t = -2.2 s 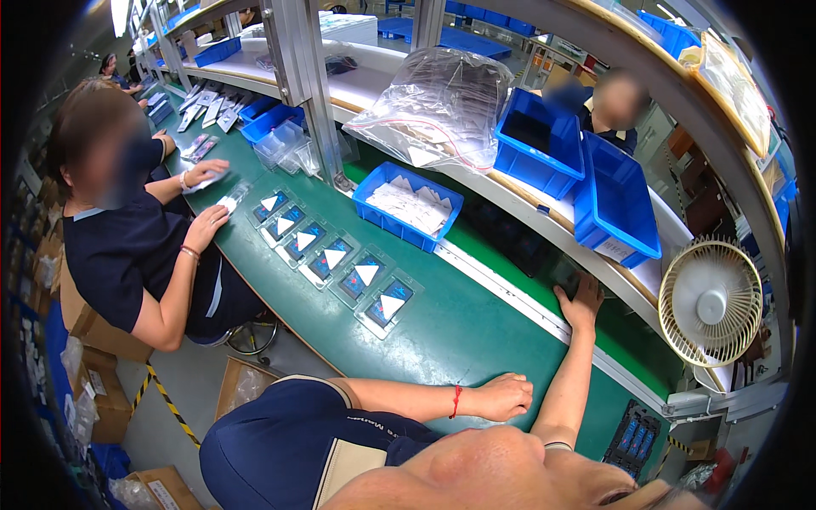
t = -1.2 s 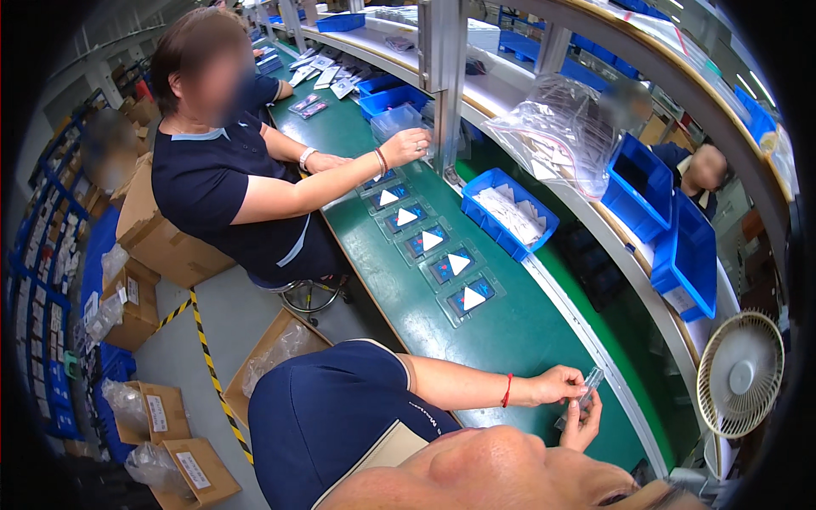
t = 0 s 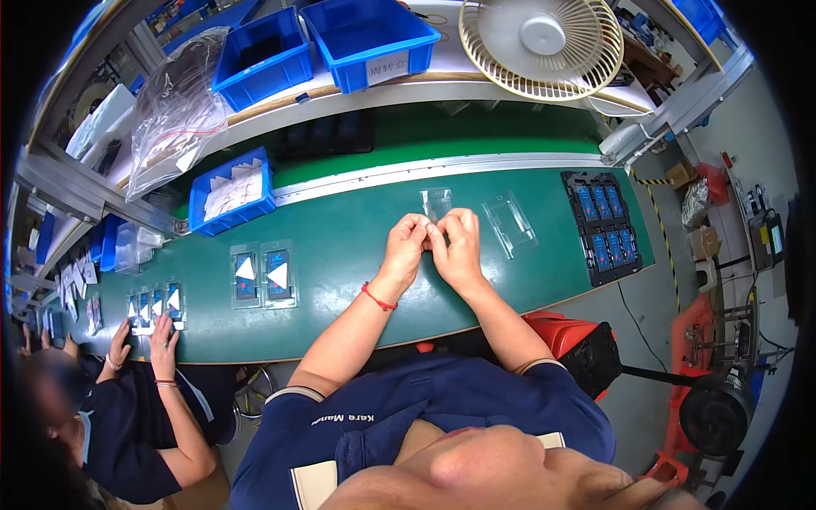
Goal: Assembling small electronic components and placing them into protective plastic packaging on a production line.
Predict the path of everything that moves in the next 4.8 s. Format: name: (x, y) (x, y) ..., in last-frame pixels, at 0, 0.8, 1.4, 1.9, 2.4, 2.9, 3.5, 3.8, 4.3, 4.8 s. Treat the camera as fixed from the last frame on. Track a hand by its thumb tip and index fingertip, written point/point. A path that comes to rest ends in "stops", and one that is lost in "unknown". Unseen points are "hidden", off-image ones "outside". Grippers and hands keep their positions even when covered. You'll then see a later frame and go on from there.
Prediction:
clear plastic blister tray: hidden hidden (430, 136) (451, 229) (448, 292) (439, 305) (397, 269) (378, 255) (410, 268) (410, 268)
clear plastic blister tray: hidden hidden hidden hidden hidden hidden (567, 245) (534, 218) (535, 225) (537, 231)
left hand: (426, 218)/(428, 222) (418, 225)/(400, 208) (416, 205)/(406, 183) (433, 222)/(435, 207) (435, 291)/(437, 283) (429, 306)/(432, 303) (368, 264)/(374, 267) (353, 238)/(356, 242) (370, 245)/(368, 241) (370, 238)/(372, 237)
right hand: (431, 226)/(442, 224) (442, 115)/(455, 104) (460, 161)/(460, 160) (460, 243)/(477, 215) (442, 308)/(457, 260) (444, 323)/(449, 288) (538, 236)/(542, 243) (528, 198)/(542, 202) (467, 100)/(474, 81) (496, 127)/(500, 151)

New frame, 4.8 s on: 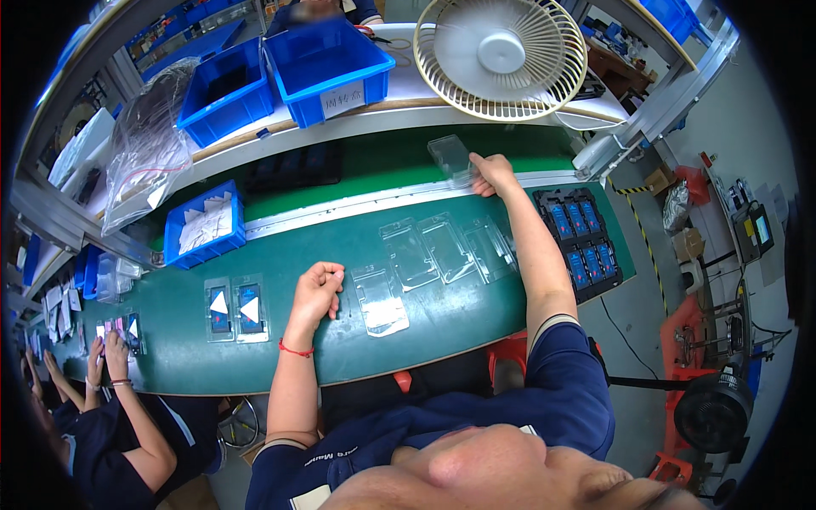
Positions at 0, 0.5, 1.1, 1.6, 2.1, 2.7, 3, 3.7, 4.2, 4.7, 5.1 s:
clear plastic blister tray: (380, 300) (380, 300) (380, 300) (380, 300) (380, 300) (329, 302) (324, 294) (326, 301) stops
clear plastic blister tray: (409, 254) (409, 254) (409, 254) (409, 254) (409, 254) (370, 272) (367, 282) stops
clear plastic blister tray: (453, 159) (453, 163) (453, 164) (452, 161) (482, 205) (517, 260) stops
blue battery: (606, 258) (606, 258) (606, 258) (606, 258) (606, 258) (606, 258) (605, 254) (604, 247) (583, 251) (570, 253) (570, 254)
left hand: (340, 273)/(342, 272) (343, 277)/(346, 275) (343, 275)/(346, 274) (345, 278)/(347, 276) (417, 325)/(408, 283) (392, 330)/(387, 292) (380, 321)/(365, 292) (351, 345)/(349, 339) (365, 346)/(360, 345) stops
right hand: (464, 152)/(469, 176) (453, 178)/(475, 164) (454, 172)/(474, 158) (474, 165)/(492, 140) (544, 239)/(563, 222) (497, 270)/(520, 249) (587, 244)/(598, 241) (589, 244)/(605, 243) (576, 246)/(591, 237) (559, 249)/(577, 250) (558, 256)/(578, 247)

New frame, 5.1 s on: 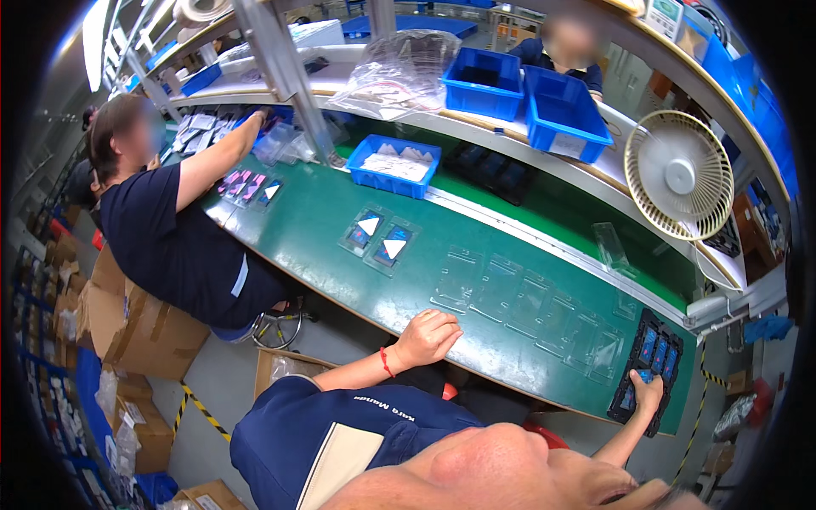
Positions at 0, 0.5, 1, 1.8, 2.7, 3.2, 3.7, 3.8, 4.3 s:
blue battery: (643, 377) (655, 379) (666, 348) (655, 336) (644, 329) (599, 326) (516, 319) (507, 320) (471, 300)
blue battery: hidden hidden hidden hidden hidden hidden (511, 343) (504, 342) (422, 291)
left hand: (459, 335)/(458, 331) (449, 324)/(450, 324) (445, 325)/(445, 327) (461, 327)/(455, 330) (462, 330)/(456, 332) (485, 338)/(487, 335) (521, 360)/(526, 352) (512, 356)/(517, 351) (443, 321)/(452, 313)
right hand: (632, 375)/(650, 379) (655, 359)/(664, 371) (657, 341)/(677, 344) (650, 333)/(666, 341) (636, 322)/(653, 328) (646, 311)/(659, 309) (512, 320)/(525, 301) (505, 324)/(519, 298) (481, 296)/(488, 286)

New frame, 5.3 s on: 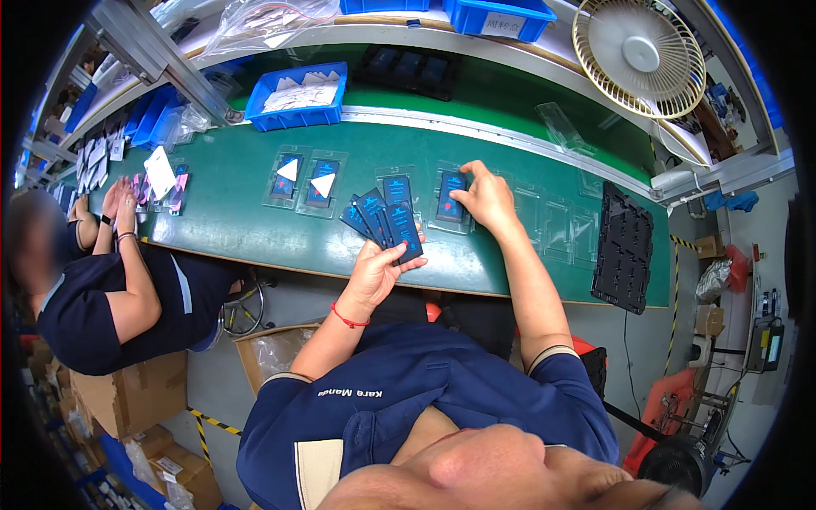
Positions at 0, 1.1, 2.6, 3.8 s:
clear plastic blister tray: (583, 237) (583, 237) (583, 237) (552, 226)
blue battery: (451, 196) (486, 196) stops
blue battery: (404, 232) (470, 226) (486, 211) (486, 211)
blue battery: (379, 218) (433, 221) (520, 222) (520, 222)
blue battery: (358, 222) (428, 211) (486, 237) (553, 220)
left hand: (404, 241)/(409, 220) (458, 239)/(463, 229) (487, 259)/(491, 256) (482, 212)/(491, 189)
right hand: (458, 194)/(467, 171) (490, 213)/(496, 219) (492, 235)/(496, 231) (548, 222)/(562, 212)

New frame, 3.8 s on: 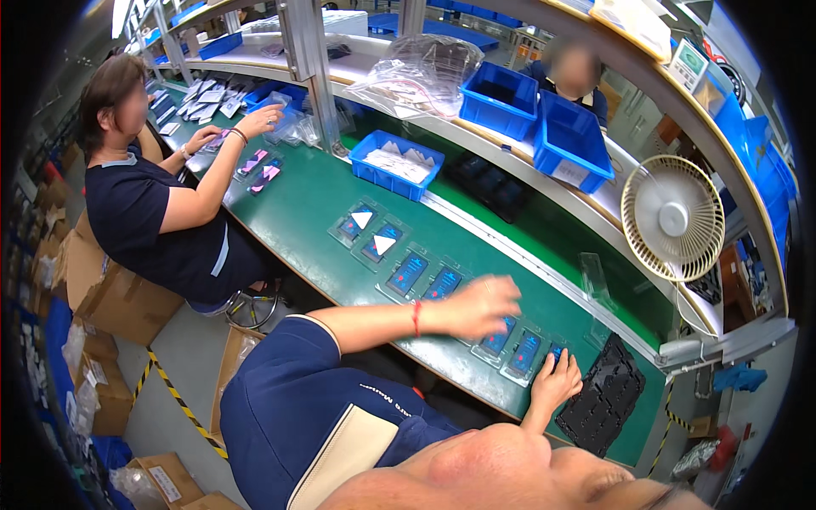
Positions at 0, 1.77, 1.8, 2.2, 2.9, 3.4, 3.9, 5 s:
white triangular piece: hidden (415, 246) (416, 250) (408, 267) stops
white triangular piece: hidden hidden hidden hidden (411, 283) (448, 304) (444, 294) (444, 294)
left hand: (498, 324)/(513, 307) (414, 238)/(413, 231) (415, 245)/(415, 237) (386, 265)/(390, 241) (420, 287)/(425, 267) (450, 310)/(462, 288) (443, 307)/(448, 270) (403, 155)/(406, 155)
right hand: (552, 357)/(567, 352) (460, 276)/(468, 265) (444, 268)/(451, 258) (411, 276)/(413, 272) (439, 303)/(445, 290) (449, 313)/(455, 305) (468, 312)/(477, 302) (487, 349)/(499, 337)

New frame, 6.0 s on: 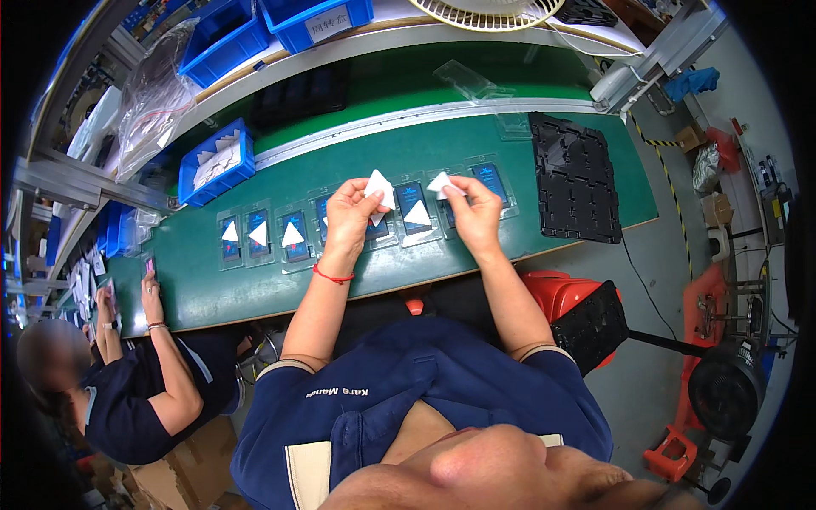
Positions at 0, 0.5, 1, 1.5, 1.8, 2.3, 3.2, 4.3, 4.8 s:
black compartment tray: (575, 178) (575, 178) (575, 178) (575, 178) (575, 178) (575, 178) (645, 289) (595, 331) (604, 326)
clear plastic blister tray: (294, 238) (294, 238) (294, 238) (259, 251) (205, 265) hidden hidden hidden (169, 284)
clear plastic blister tray: (328, 219) (328, 219) (328, 219) (328, 219) (220, 257) hidden hidden hidden (188, 276)
clear plastic blister tray: (376, 226) (376, 226) (376, 226) (376, 226) (241, 250) hidden hidden hidden (208, 268)
clear plastic blister tray: (414, 209) (414, 209) (414, 209) (414, 209) (277, 243) hidden hidden hidden (232, 255)
clear plastic blister tray: (454, 209) (454, 209) (454, 209) (391, 221) (301, 239) (204, 268) hidden hidden hidden
clear plastic blister tray: (490, 186) (490, 186) (482, 183) (426, 194) (338, 210) (259, 235) stops
blue battery: (294, 236) (294, 236) (294, 236) (257, 248) (205, 263) hidden hidden hidden (168, 283)
blue battery: (325, 215) (325, 215) (325, 215) (325, 215) (218, 255) hidden hidden hidden (186, 275)
blue battery: (376, 226) (376, 226) (376, 226) (376, 226) (239, 248) hidden hidden hidden (208, 266)
blue battery: (413, 208) (413, 208) (413, 208) (413, 208) (276, 241) hidden hidden hidden (231, 254)
blue battery: (453, 209) (453, 209) (453, 209) (390, 217) (303, 234) (231, 254) hidden hidden hidden
blue battery: (490, 185) (490, 185) (479, 178) (426, 191) (338, 205) (259, 234) stops
blister pack with battery and white triangle: (231, 238) (231, 238) (231, 238) (231, 238) (168, 267) hidden hidden hidden (140, 298)
blister pack with battery and white triangle: (258, 235) (258, 235) (258, 235) (229, 243) (186, 258) hidden hidden hidden (153, 294)
white triangular piece: (292, 235) (292, 235) (292, 235) (251, 247) (203, 259) hidden hidden hidden (168, 288)
white triangular piece: (334, 225) (334, 225) (334, 225) (334, 225) (219, 258) hidden hidden hidden (186, 275)
white triangular piece: (377, 218) (377, 218) (377, 218) (377, 218) (245, 246) hidden hidden hidden (209, 273)
white triangular piece: (417, 214) (417, 214) (417, 214) (417, 214) (287, 242) hidden hidden hidden (229, 255)
white triangular piece: (440, 184) (450, 199) (450, 199) (393, 213) (302, 231) (229, 253) hidden hidden hidden
bunch of white triangular pieces: (379, 189) (210, 161) hidden hidden hidden hidden hidden hidden hidden
left hand: (380, 192)/(377, 182) (211, 160)/(207, 156) (229, 187)/(215, 180) (264, 241)/(239, 229) (210, 258)/(193, 247) (182, 258)/(187, 242) outside/(572, 497) (314, 312)/(339, 284) (403, 184)/(408, 187)
right hand: (446, 189)/(446, 179) (489, 203)/(475, 183) (474, 232)/(475, 180) (422, 246)/(412, 201) (335, 260)/(327, 216) (426, 188)/(440, 151) (621, 283)/(623, 283) (576, 312)/(574, 315) (543, 155)/(556, 141)

